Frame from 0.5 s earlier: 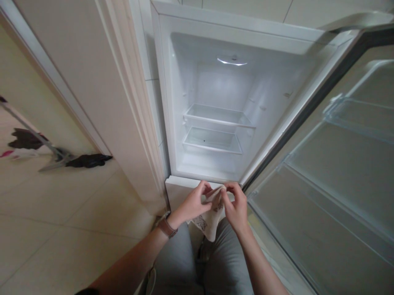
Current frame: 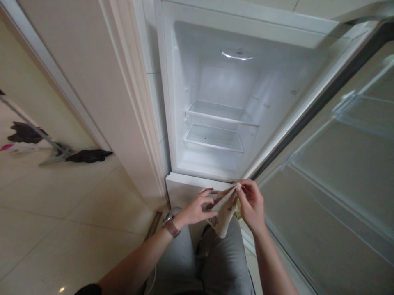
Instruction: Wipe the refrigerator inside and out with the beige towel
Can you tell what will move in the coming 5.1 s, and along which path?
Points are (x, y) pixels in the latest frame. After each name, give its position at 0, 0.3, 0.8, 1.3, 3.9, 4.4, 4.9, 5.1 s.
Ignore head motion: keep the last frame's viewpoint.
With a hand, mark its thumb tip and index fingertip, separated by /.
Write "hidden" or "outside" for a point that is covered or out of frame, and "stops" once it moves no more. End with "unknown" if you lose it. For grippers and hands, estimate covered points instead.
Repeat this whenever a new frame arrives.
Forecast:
beige patterned towel: (224, 211) (223, 211) (220, 213) (217, 207) (191, 214) (194, 216) (209, 212) (211, 214)
left hand: (218, 215)/(214, 212) (219, 217)/(214, 215) (205, 218)/(199, 222) (195, 205)/(191, 209) (172, 210)/(191, 197) (178, 210)/(186, 210) (186, 217)/(183, 214) (192, 217)/(191, 218)
right hand: (237, 187)/(237, 187) (239, 188)/(238, 188) (239, 188)/(238, 188) (244, 184)/(245, 186) (214, 204)/(208, 198) (221, 204)/(226, 185) unknown

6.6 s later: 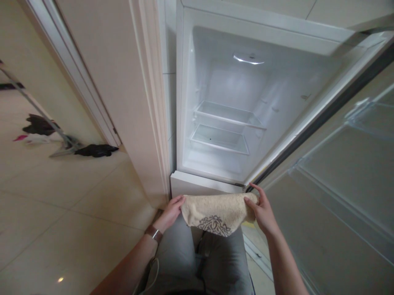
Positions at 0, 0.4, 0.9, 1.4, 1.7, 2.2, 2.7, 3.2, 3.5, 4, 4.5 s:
beige patterned towel: (215, 212) (215, 208) (220, 206) (225, 206) (225, 206) (224, 207) (224, 206) (227, 210) (226, 212) (214, 189) (209, 181)
left hand: (187, 198)/(189, 198) (183, 186)/(185, 191) (190, 202)/(190, 201) (211, 221)/(208, 217) (208, 223)/(205, 219) (190, 221)/(189, 206) (188, 221)/(189, 205) (196, 221)/(200, 218) (202, 209)/(205, 209) (186, 178)/(187, 177) (185, 171)/(183, 162)
right hand: (244, 196)/(249, 184) (243, 194)/(248, 185) (236, 184)/(240, 174) (237, 186)/(243, 177) (241, 184)/(247, 176) (248, 182)/(254, 174) (247, 181)/(253, 174) (239, 186)/(242, 176) (240, 191)/(240, 179) (246, 184)/(247, 177) (238, 181)/(240, 173)

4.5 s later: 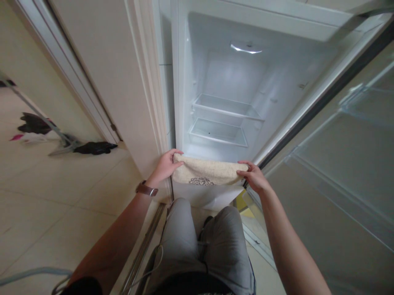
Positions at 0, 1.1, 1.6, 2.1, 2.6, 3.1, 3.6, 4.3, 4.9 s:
beige patterned towel: (208, 172) (209, 177) (205, 182) (212, 196) (207, 183) (206, 173) (205, 196) (213, 192) (242, 158)
left hand: (185, 163)/(182, 155) (184, 166)/(183, 169) (192, 168)/(190, 171) (182, 161)/(179, 166) (206, 172)/(205, 173) (209, 177)/(207, 170) (200, 181)/(203, 180) (203, 178)/(203, 178) (193, 181)/(199, 163)
right hand: (237, 171)/(238, 164) (236, 172)/(237, 171) (222, 169)/(227, 173) (246, 170)/(249, 174) (209, 173)/(207, 173) (210, 176)/(204, 171) (217, 184)/(213, 182) (222, 183)/(214, 183) (252, 153)/(248, 152)

